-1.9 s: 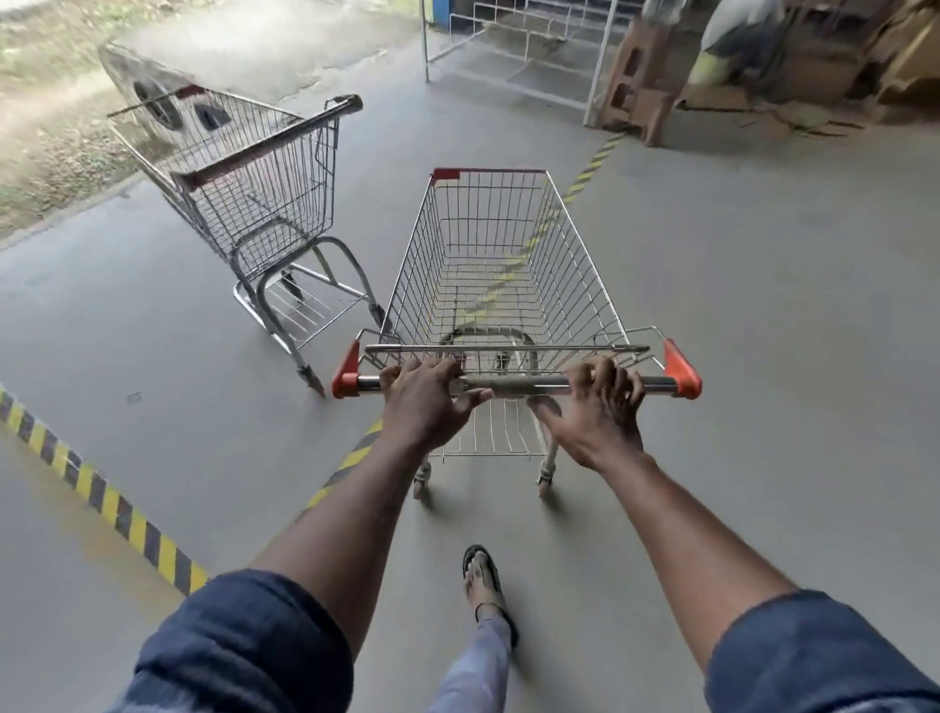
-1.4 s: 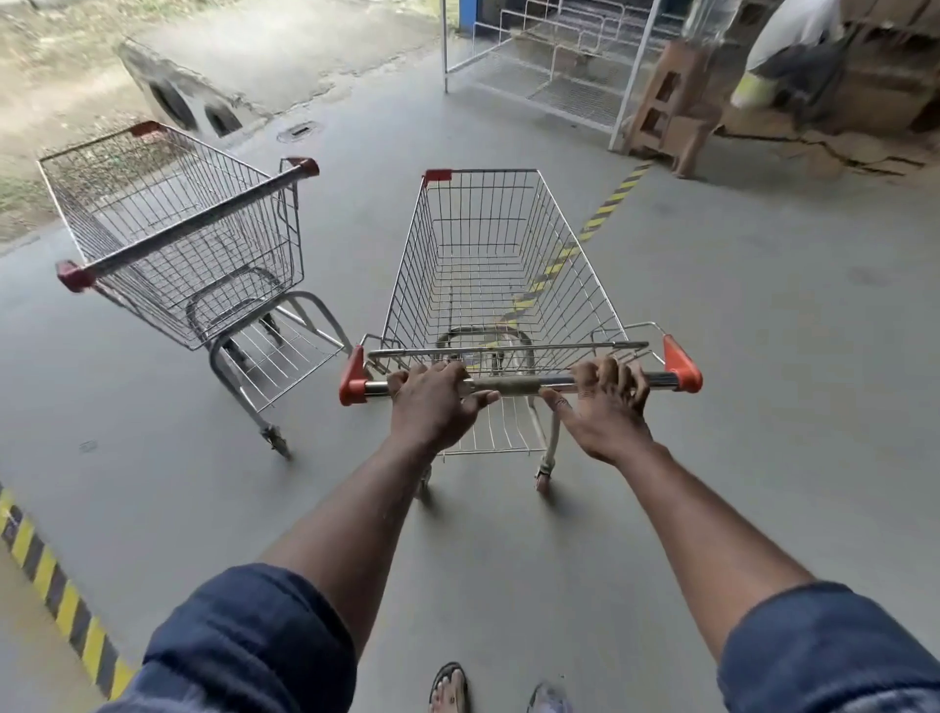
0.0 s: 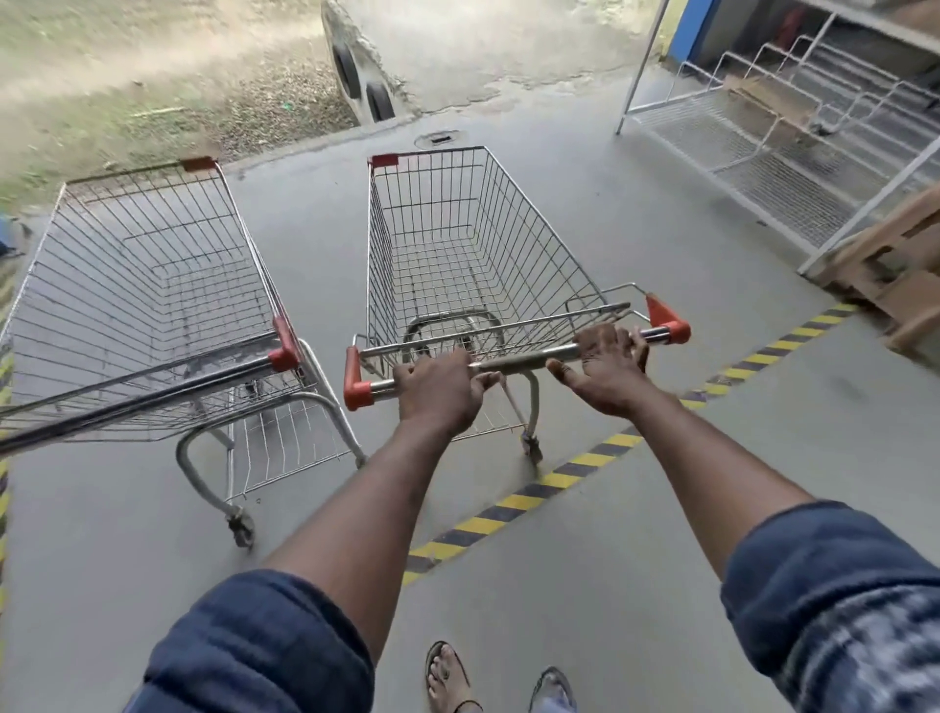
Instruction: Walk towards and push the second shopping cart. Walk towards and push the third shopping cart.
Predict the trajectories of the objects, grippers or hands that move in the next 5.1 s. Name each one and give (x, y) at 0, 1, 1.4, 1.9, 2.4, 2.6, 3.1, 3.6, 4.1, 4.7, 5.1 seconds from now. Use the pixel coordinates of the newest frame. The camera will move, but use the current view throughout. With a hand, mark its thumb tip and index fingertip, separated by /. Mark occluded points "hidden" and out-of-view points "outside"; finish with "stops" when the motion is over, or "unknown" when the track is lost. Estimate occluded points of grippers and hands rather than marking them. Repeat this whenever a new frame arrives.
wire shopping cart with red handle ends: (463, 272) (408, 224) (415, 243) (415, 243) (415, 243) hidden hidden hidden hidden hidden hidden
left hand: (482, 370)/(466, 371) (448, 283)/(440, 270) (487, 346)/(463, 312) (702, 648)/(686, 560) outside unknown
right hand: (551, 361)/(577, 348) (518, 252)/(529, 241) (533, 348)/(543, 326) (748, 625)/(770, 585) outside unknown

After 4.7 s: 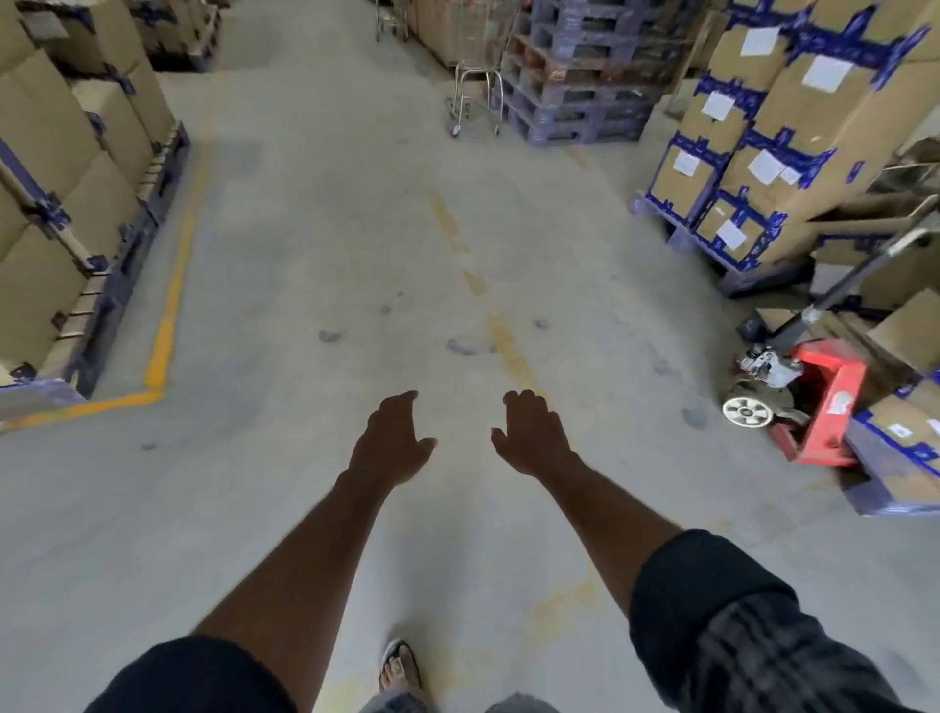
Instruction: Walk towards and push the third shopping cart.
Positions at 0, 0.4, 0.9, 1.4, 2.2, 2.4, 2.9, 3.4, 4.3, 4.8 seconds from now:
wire shopping cart with orange-red handle ends: (482, 47) (482, 47) (482, 47) (482, 47) (482, 47) (482, 47) (482, 47) (482, 47) (479, 50) (458, 47)
left hand: (434, 436)/(410, 389) (463, 326)/(449, 295) (495, 210)/(488, 194) (463, 143)/(452, 129) (464, 61)/(461, 65) (459, 49)/(456, 62) (458, 24)/(458, 24) (470, 17)/(475, 14) (485, 3)/(483, 0) outside/(468, 2)
right hand: (495, 430)/(510, 405) (519, 312)/(532, 300) (532, 204)/(539, 197) (479, 144)/(484, 139) (491, 69)/(496, 76) (483, 64)/(484, 66) (475, 38)/(479, 36) (496, 23)/(492, 20) (504, 1)/outside (495, 1)/(496, 0)

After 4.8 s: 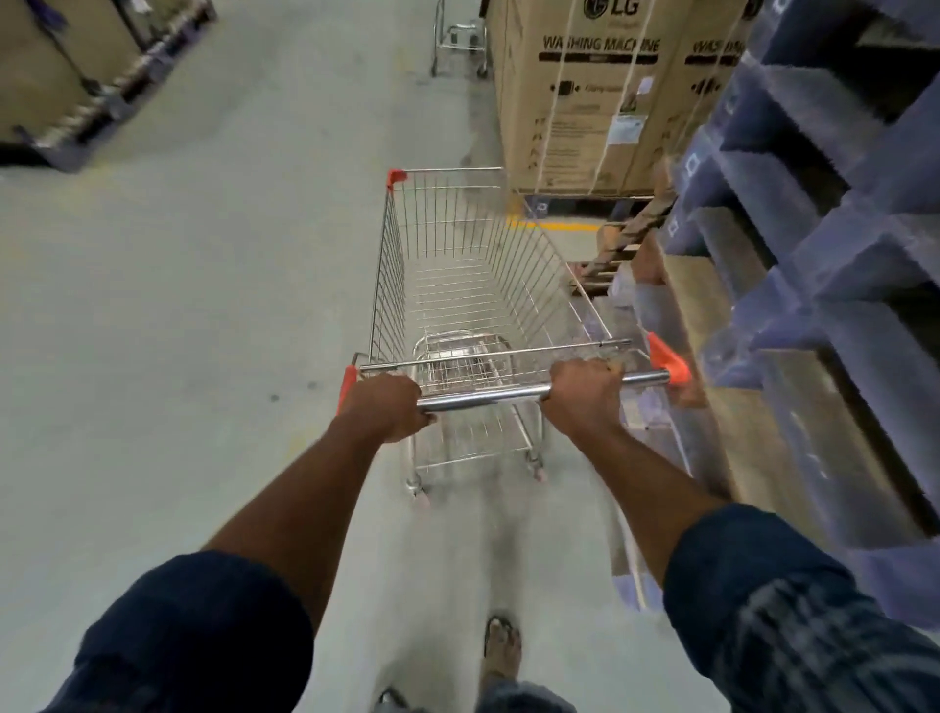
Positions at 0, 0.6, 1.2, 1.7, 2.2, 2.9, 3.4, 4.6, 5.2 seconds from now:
wire shopping cart with orange-red handle ends: (477, 294) (266, 325) outside outside outside hidden hidden hidden hidden
left hand: (440, 414)/(412, 407) (249, 482)/(221, 495) outside outside unknown
right hand: (555, 404)/(566, 396) (362, 400)/(369, 387) outside outside outside unknown

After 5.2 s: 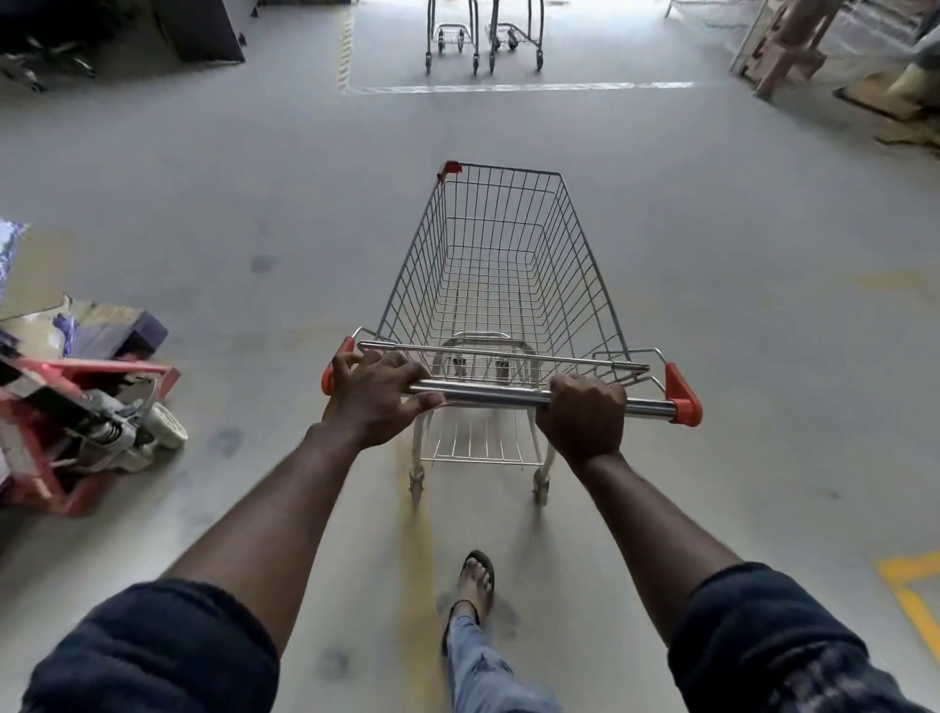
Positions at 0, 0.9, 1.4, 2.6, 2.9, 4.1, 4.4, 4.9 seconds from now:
wire shopping cart with orange-red handle ends: (496, 287) (465, 59) (476, 6) outside outside outside outside outside
left hand: (439, 394)/(426, 384) (412, 127)/(420, 124) (439, 67)/(444, 68) outside outside outside outside outside
right hand: (558, 401)/(563, 408) (460, 143)/(480, 146) (485, 73)/(496, 81) outside outside outside outside outside

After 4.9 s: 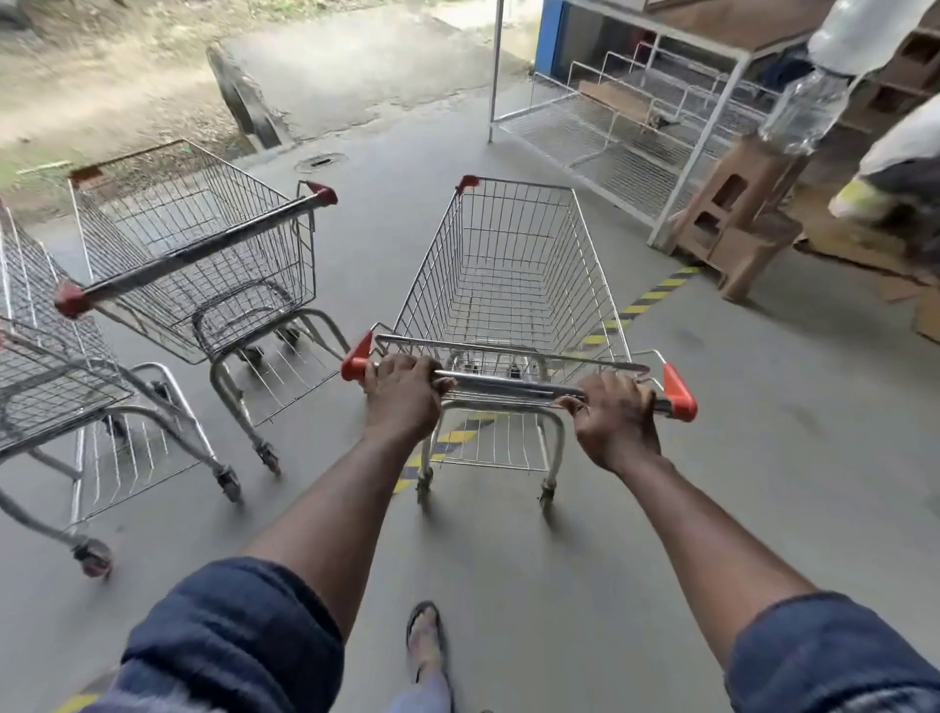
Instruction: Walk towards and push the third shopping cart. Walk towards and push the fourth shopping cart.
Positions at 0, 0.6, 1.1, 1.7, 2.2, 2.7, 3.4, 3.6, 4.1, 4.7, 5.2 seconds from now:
wire shopping cart with orange-red handle ends: (507, 294) (456, 143) (405, 103) (376, 97) (367, 99) (428, 152) hidden hidden hidden hidden hidden
left hand: (439, 378)/(437, 369) (464, 219)/(456, 225) (457, 163)/(454, 172) (463, 157)/(452, 154) (454, 186)/(455, 162) (587, 320)/(605, 296) outside outside outside unknown
right hand: (574, 401)/(587, 397) (563, 218)/(563, 203) (519, 143)/(514, 141) (469, 163)/(463, 141) (515, 235)/(518, 223) (648, 368)/(661, 363) outside outside outside unknown

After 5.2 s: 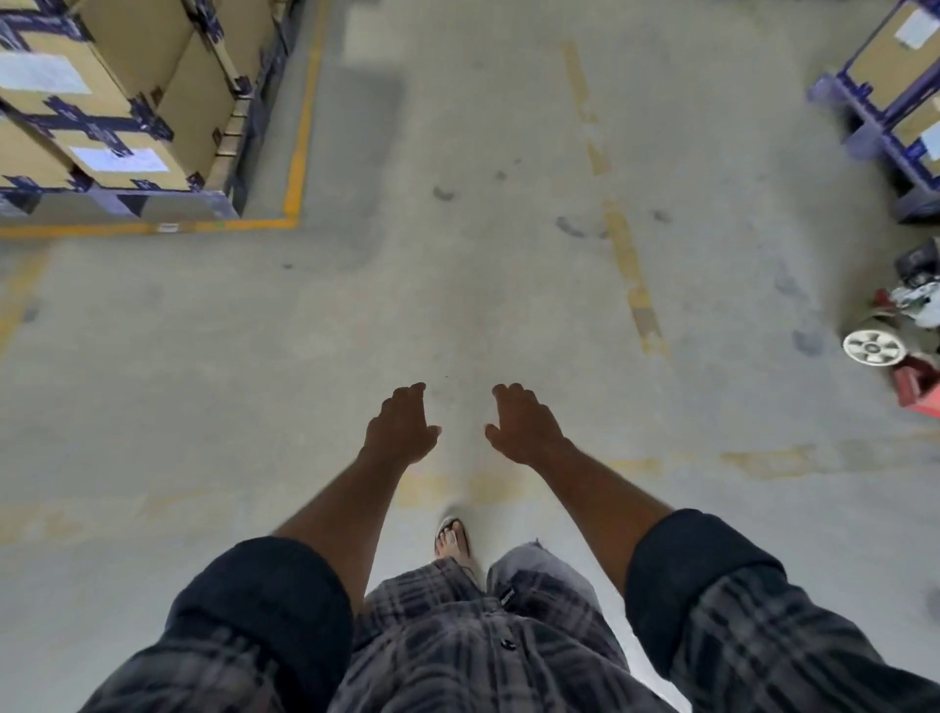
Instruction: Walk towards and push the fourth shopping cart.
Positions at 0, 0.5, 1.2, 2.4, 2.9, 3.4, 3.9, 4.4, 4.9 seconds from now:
left hand: (439, 427)/(419, 384) (488, 207)/(468, 183) (465, 28)/(446, 15) outside outside outside outside outside outside
right hand: (490, 426)/(500, 399) (528, 206)/(534, 192) (497, 19)/(500, 11) outside outside outside outside outside outside

